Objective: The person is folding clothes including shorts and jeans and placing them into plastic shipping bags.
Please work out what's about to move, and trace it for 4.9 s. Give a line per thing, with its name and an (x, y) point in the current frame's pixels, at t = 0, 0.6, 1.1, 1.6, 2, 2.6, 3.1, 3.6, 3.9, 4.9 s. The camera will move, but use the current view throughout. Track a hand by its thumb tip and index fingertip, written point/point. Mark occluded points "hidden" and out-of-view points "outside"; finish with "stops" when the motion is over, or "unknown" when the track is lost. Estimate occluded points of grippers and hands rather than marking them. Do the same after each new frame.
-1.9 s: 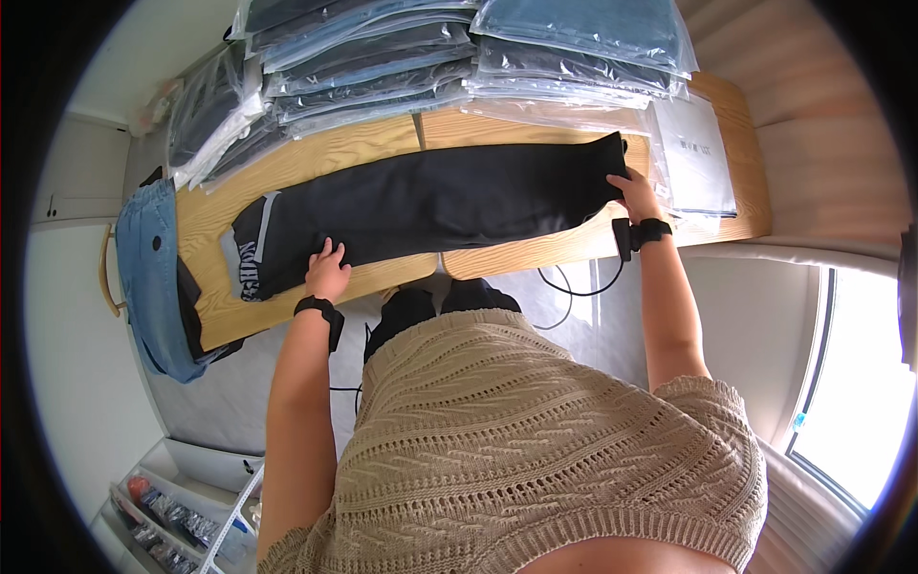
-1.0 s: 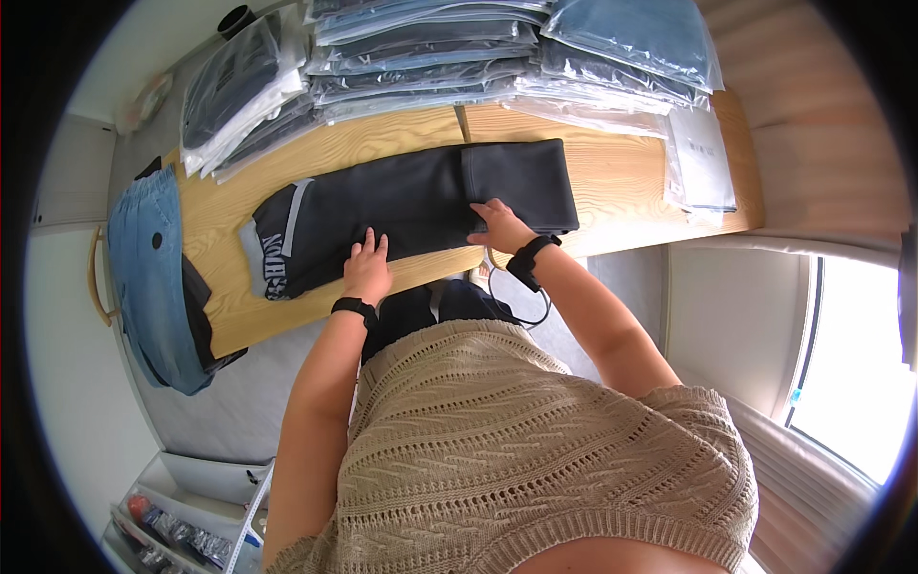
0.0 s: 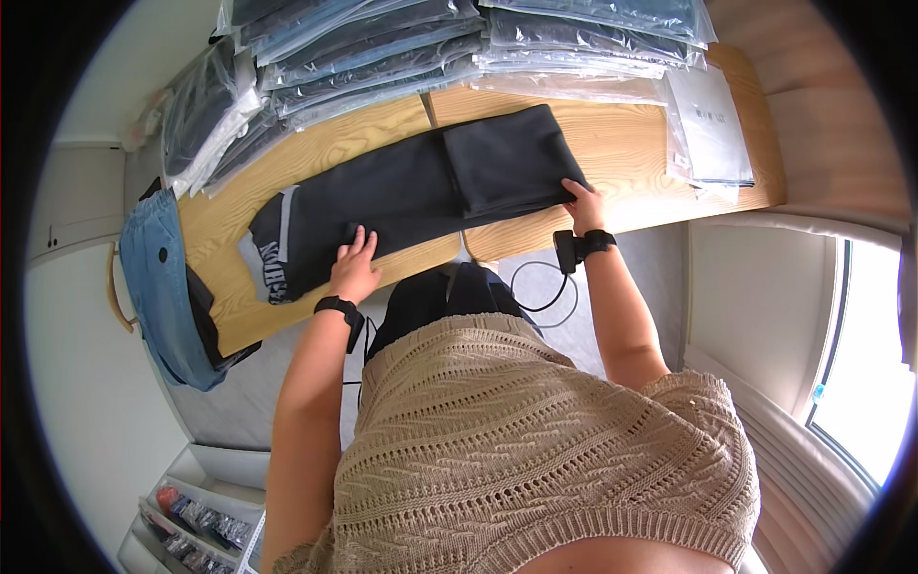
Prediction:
black pants with grey waistband and lettering: (404, 192) (403, 190) (358, 216) (342, 219) (350, 219) (338, 221) (388, 194) (388, 196) (380, 197) (399, 193)
left hand: (373, 270)/(372, 231) (379, 270)/(382, 232) (388, 270)/(385, 249) (389, 275)/(386, 238) (322, 271)/(317, 258) (252, 269)/(259, 262) (406, 228)/(414, 207) (393, 264)/(389, 228) (372, 240)/(376, 221) (400, 208)/(399, 164)
right hand: (564, 180)/(563, 178) (506, 189)/(509, 180) (415, 247)/(388, 219) (408, 223)/(392, 188) (414, 240)/(378, 225) (383, 253)/(372, 239) (393, 247)/(385, 227) (454, 226)/(451, 223) (417, 196)/(453, 189) (412, 208)/(417, 173)

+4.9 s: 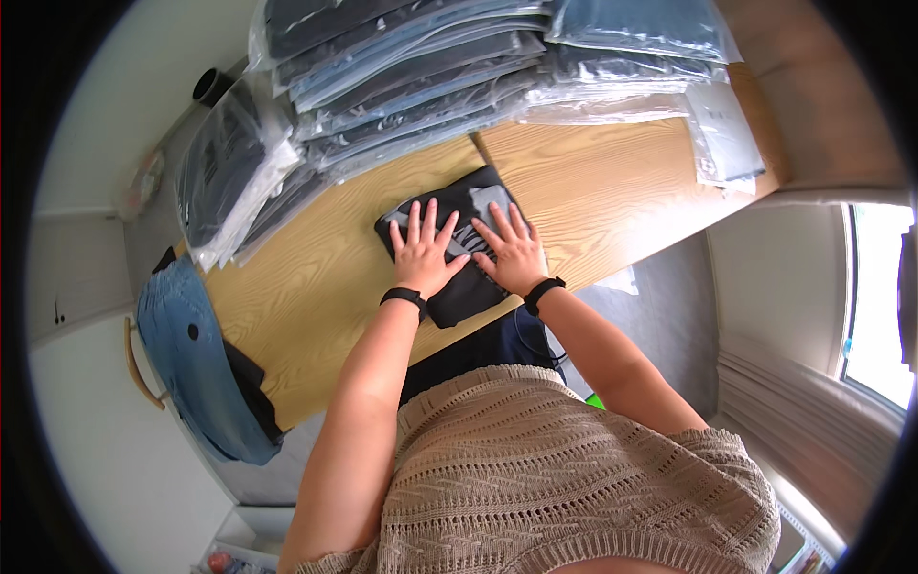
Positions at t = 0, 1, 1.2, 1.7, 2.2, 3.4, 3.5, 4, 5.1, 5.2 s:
black pants with grey waistband and lettering: (459, 244) (446, 242) (446, 242) (446, 242) (446, 242) (460, 246) (459, 247) (451, 237) (467, 259) (466, 262)
clear plastic zip bag: (723, 135) (720, 125) (715, 125) (697, 173) (564, 264) (307, 343) stops
left hand: (462, 259)/(455, 215) (437, 268)/(420, 229) (434, 271)/(420, 233) (444, 265)/(431, 226) (491, 244)/(498, 230) (351, 365)/(324, 355) (379, 348)/(351, 331) (505, 266)/(486, 230) (387, 343)/(369, 342) (386, 342)/(368, 341)
right hand: (476, 258)/(475, 222) (676, 177)/(678, 173) (674, 173)/(675, 173) (647, 196)/(644, 195) (502, 314)/(493, 302) (505, 244)/(511, 232) (506, 244)/(510, 231) (531, 233)/(507, 231) (534, 233)/(505, 202) (533, 237)/(503, 204)

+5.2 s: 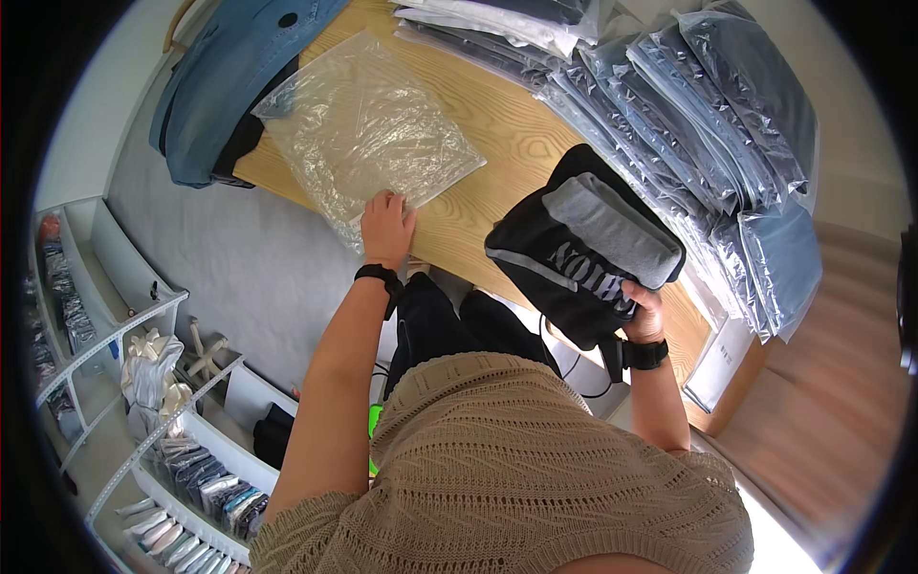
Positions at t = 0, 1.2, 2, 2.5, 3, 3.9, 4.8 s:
black pants with grey waistband and lettering: (584, 248) (526, 266) (468, 238) (480, 209) (478, 208) (471, 188) (441, 191)
clear plastic zip bag: (369, 132) (376, 135) (373, 132) (385, 122) (379, 123) (372, 126) (366, 135)
left hand: (412, 213)/(402, 196) (393, 225)/(408, 191) (393, 235)/(399, 204) (396, 230)/(408, 202) (392, 231)/(403, 202) (417, 233)/(424, 200) (397, 242)/(389, 240)
right hand: (626, 287)/(624, 248) (571, 298)/(564, 252) (510, 216)/(500, 215) (527, 199)/(520, 195) (437, 262)/(410, 247) (422, 234)/(414, 199) (462, 227)/(451, 222)

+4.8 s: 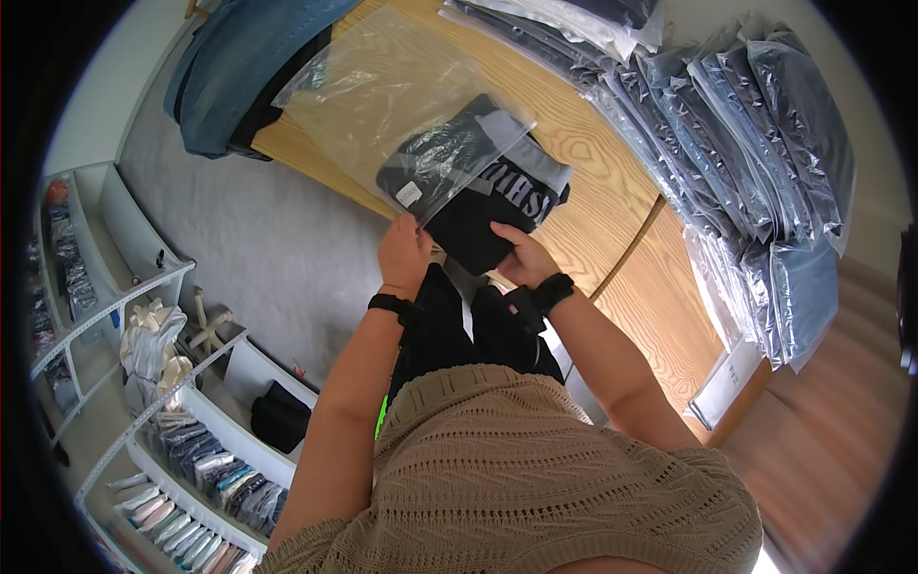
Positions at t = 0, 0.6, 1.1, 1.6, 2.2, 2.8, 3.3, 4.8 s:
black pants with grey waistband and lettering: (476, 182) (427, 176) (404, 173) (402, 176) (414, 184) (703, 273) (691, 320) (607, 232)
clear plastic zip bag: (402, 115) (359, 131) (342, 133) (336, 132) (377, 121) (708, 268) (717, 281) (590, 266)
left hand: (423, 231)/(415, 228) (389, 246)/(380, 244) (376, 243)/(374, 235) (374, 242)/(380, 231) (323, 215)/(340, 237) (579, 166)/(524, 208) (696, 79)/(660, 102) (511, 162)/(483, 207)
right hand: (494, 223)/(482, 216) (445, 219)/(451, 214) (462, 169)/(473, 130) (448, 107)/(451, 103) (519, 137)/(511, 157) (783, 310)/(765, 322) (814, 292)/(800, 296) (674, 265)/(657, 279)

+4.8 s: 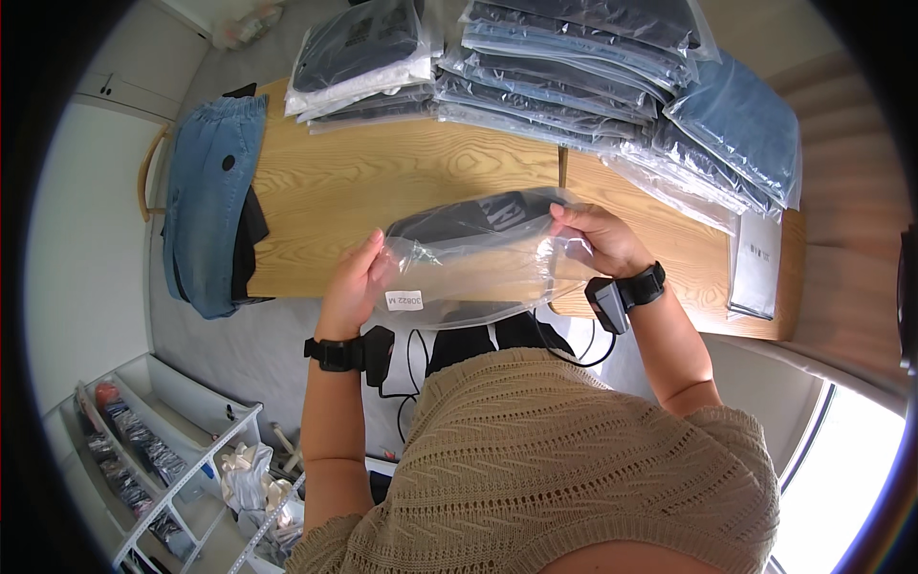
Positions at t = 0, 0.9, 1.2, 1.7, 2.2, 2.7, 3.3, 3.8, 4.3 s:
black pants with grey waistband and lettering: (470, 222) (453, 210) (450, 206) (451, 209) (449, 211) stops
clear plastic zip bag: (473, 255) (462, 236) (459, 233) (461, 238) (458, 237) (461, 241) (455, 223) stops
left hand: (372, 226)/(371, 265) (429, 282)/(427, 280) (435, 274)/(433, 278) (428, 273)/(421, 298) (407, 294)/(408, 293) (420, 299)/(432, 284) (400, 262)/(413, 281) (398, 256)/(392, 248) (367, 245)/(381, 260)
right hand: (557, 205)/(553, 225) (511, 237)/(509, 239) (506, 239)/(513, 247) (537, 249)/(542, 245) (529, 265)/(502, 252) (538, 268)/(514, 255) (532, 222)/(531, 236) (523, 205)/(520, 209) (523, 195)/(518, 212)

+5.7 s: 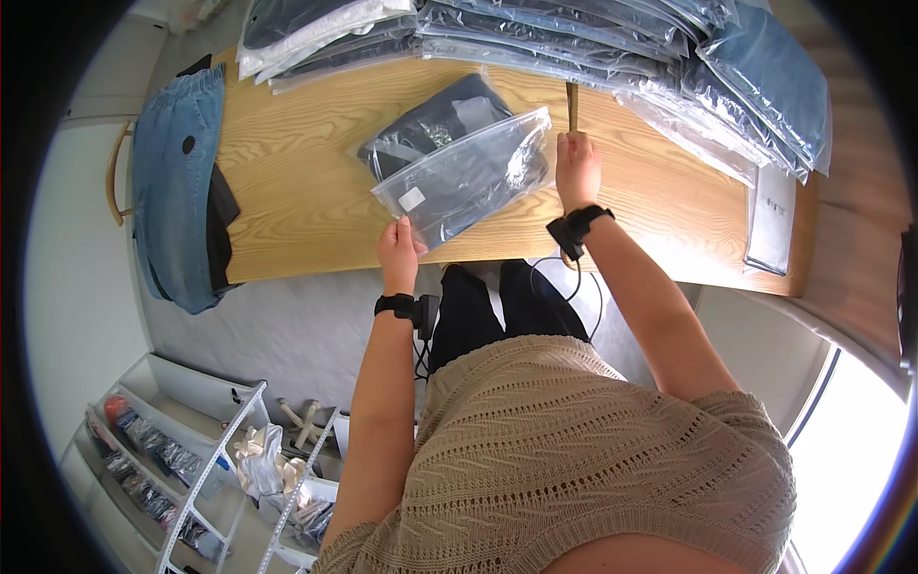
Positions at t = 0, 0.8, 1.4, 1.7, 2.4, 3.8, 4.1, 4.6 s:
black pants with grey waistband and lettering: (452, 158) (440, 152) (447, 150) (445, 149) (444, 151) (456, 195) (454, 185) (454, 180)
clear plastic zip bag: (458, 162) (447, 156) (448, 152) (447, 152) (446, 154) (452, 194) (453, 184) (454, 179)
left hand: (403, 216)/(414, 236) (446, 172)/(437, 136) (447, 178)/(432, 141) (446, 176)/(432, 138) (429, 242)/(424, 205) (397, 217)/(386, 224) (422, 204)/(395, 176) (454, 195)/(447, 157)
right hand: (550, 142)/(554, 155) (456, 179)/(447, 142) (456, 179)/(444, 148) (456, 176)/(444, 145) (523, 156)/(522, 140) (514, 176)/(532, 159) (491, 185)/(504, 149) (464, 200)/(455, 166)

